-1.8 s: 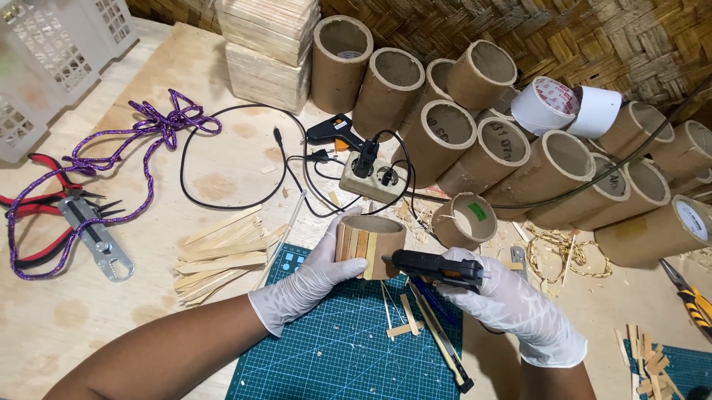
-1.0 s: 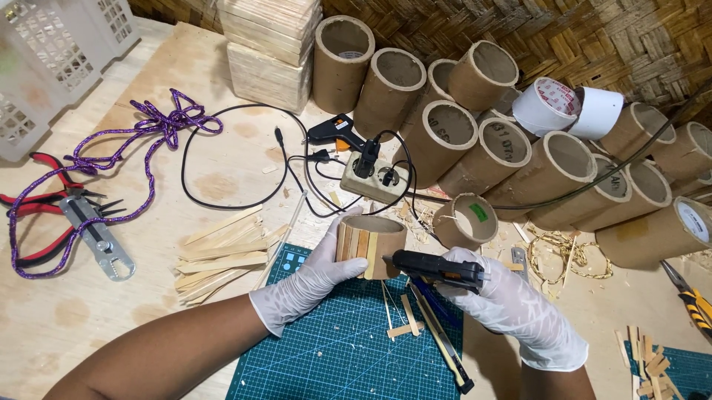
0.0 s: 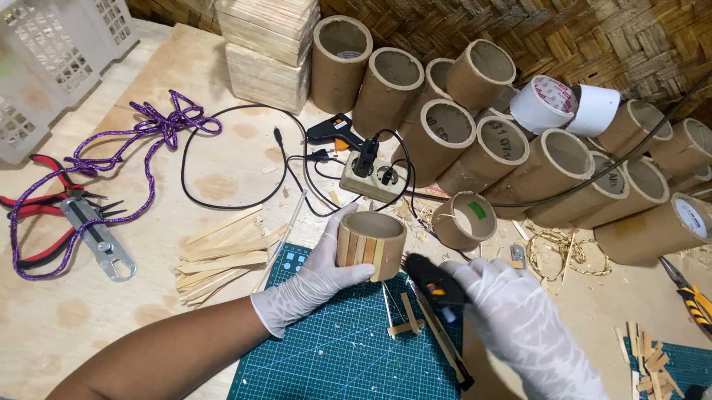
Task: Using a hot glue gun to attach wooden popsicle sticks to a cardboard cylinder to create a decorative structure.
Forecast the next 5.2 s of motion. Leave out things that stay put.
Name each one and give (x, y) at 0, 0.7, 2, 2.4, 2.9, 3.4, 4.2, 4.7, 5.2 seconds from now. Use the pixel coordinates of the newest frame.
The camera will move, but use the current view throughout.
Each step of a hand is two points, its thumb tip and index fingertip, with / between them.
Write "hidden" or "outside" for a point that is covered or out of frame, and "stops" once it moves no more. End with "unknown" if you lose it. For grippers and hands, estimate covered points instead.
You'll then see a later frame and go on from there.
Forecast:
black hot glue gun with orange trigger: (435, 283) (474, 217) stops
short wooden popsicle stick: (409, 313) (409, 313) (413, 319) (403, 287) (395, 261) (388, 263) stops
right hand: (470, 301)/(446, 271) (496, 247)/(490, 203) (413, 324)/(408, 314) (407, 276)/(407, 263) (403, 248)/(403, 237) (390, 251)/(391, 239) (389, 251)/(387, 244) (388, 250)/(386, 239) (388, 273)/(402, 232)

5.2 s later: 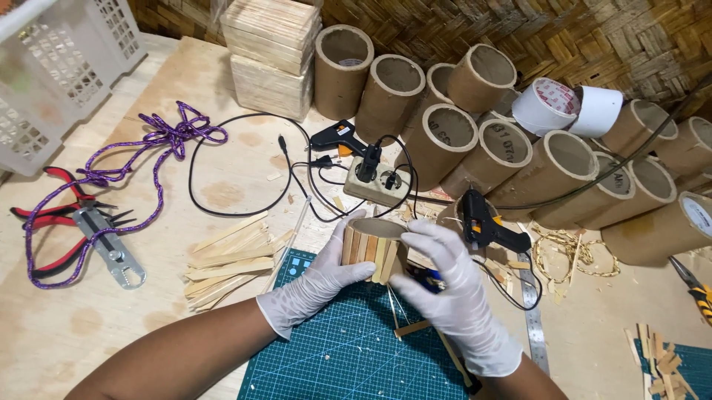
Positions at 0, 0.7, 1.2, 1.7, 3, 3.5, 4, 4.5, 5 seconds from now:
short wooden popsicle stick: (388, 264) (388, 268) (388, 270) (388, 270) (389, 270) (388, 270) (388, 269) (387, 264) (375, 254)
right hand: (391, 276)/(405, 235) (378, 290)/(399, 240) (378, 290)/(398, 242) (380, 291)/(397, 243) (379, 289)/(395, 243) (379, 289)/(396, 242) (380, 288)/(395, 241) (488, 253)/(489, 207) (488, 245)/(486, 209)

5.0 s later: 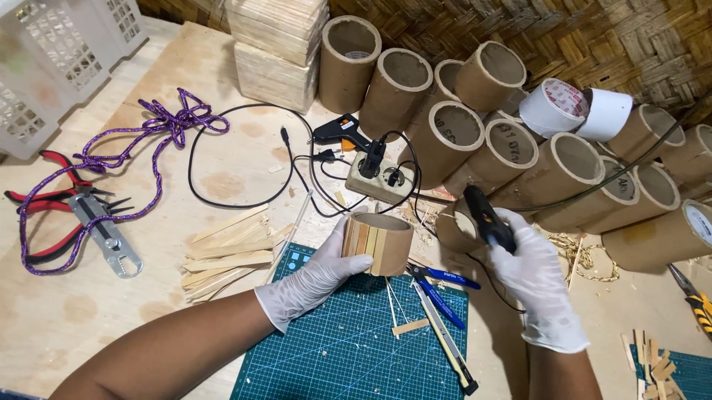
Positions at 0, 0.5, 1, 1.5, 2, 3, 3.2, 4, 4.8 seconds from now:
black hot glue gun with orange trigger: (487, 219) (462, 273) (444, 271) (441, 271) (442, 271) (433, 291) (459, 273) (486, 221) (486, 221)
short wooden popsicle stick: (411, 327) (411, 327) (411, 327) (411, 327) (411, 327) (411, 327) (411, 327) (411, 327) (406, 284)
left hand: (384, 259)/(369, 205) (372, 264)/(359, 206) (371, 263)/(359, 206) (371, 264)/(360, 207) (370, 262)/(360, 205) (371, 262)/(358, 203) (372, 266)/(361, 205) (373, 266)/(361, 206) (374, 272)/(367, 209)
right hand: (490, 246)/(490, 211) (462, 294)/(454, 277) (443, 295)/(431, 272) (438, 298)/(432, 278) (439, 295)/(435, 282) (457, 313)/(447, 284) (487, 292)/(466, 255) (417, 320)/(410, 303) (420, 279)/(422, 268)

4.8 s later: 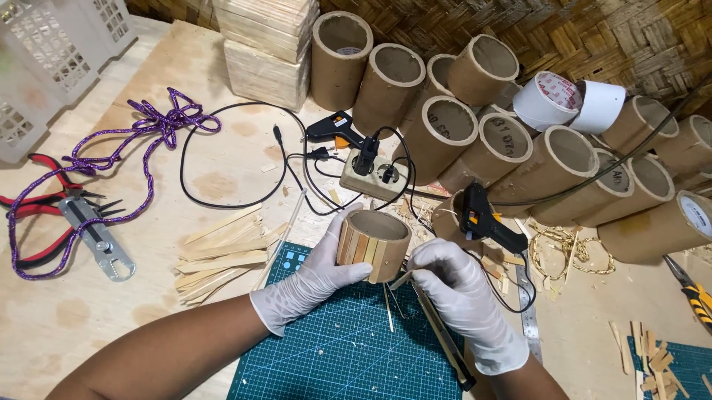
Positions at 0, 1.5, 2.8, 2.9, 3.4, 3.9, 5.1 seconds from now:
short wooden popsicle stick: (402, 280) (395, 272) (390, 267) stops
right hand: (416, 274)/(418, 264) (401, 264)/(401, 253) (384, 287)/(398, 239) stops

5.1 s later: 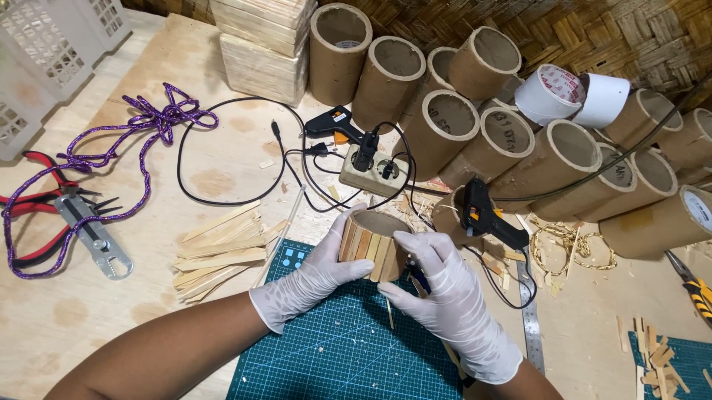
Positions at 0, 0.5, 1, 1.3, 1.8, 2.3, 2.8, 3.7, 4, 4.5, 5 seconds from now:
black hot glue gun with orange trigger: (483, 212) (483, 212) (483, 212) (481, 212) (481, 216) (443, 264) (440, 255) (444, 254) (441, 253) (443, 254) (447, 250)
short wooden popsicle stick: (379, 259) (380, 259) (372, 257) (368, 251) (365, 248) (360, 242) (363, 244) (385, 269) (383, 266) (382, 267) (364, 243)
short wooden popsicle stick: (389, 262) (390, 262) (382, 258) (378, 252) (375, 251) (370, 247) (373, 250) (394, 274) (392, 270) (391, 272) (374, 248)
left hand: (372, 265)/(366, 206) (372, 266)/(366, 205) (363, 264)/(365, 211) (360, 256)/(355, 201) (366, 263)/(353, 204) (360, 259)/(350, 200) (364, 260)/(351, 200) (383, 289)/(370, 212) (381, 286)/(368, 211) (383, 287)/(370, 212) (374, 260)/(359, 202)
right hand: (381, 286)/(398, 232) (382, 284)/(398, 234) (493, 239)/(502, 198) (499, 245)/(506, 201) (500, 243)/(487, 210) (446, 284)/(432, 258) (441, 280)/(433, 255) (418, 270)/(417, 262) (409, 267)/(413, 258) (410, 266)/(415, 257) (425, 268)/(431, 258)

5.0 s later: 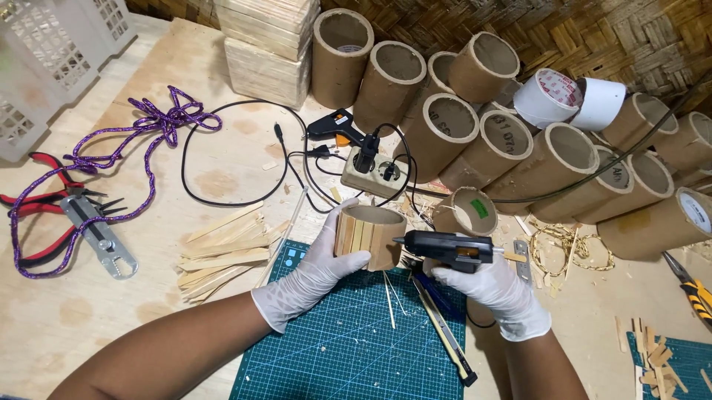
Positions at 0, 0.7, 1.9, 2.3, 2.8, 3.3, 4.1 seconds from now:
black hot glue gun with orange trigger: (447, 248) (437, 251) (435, 251) (435, 252) (430, 265) (485, 209) (485, 212)
short wooden popsicle stick: (366, 241) (363, 239) (362, 238) (363, 237) (365, 237) (368, 244) (378, 260)
short wooden popsicle stick: (376, 247) (373, 244) (372, 242) (373, 242) (375, 241) (378, 248) (387, 264)
right hand: (426, 266)/(432, 256) (422, 271)/(425, 257) (420, 270)/(426, 261) (420, 269)/(427, 260) (444, 271)/(438, 268) (494, 235)/(494, 197) (375, 283)/(394, 235)

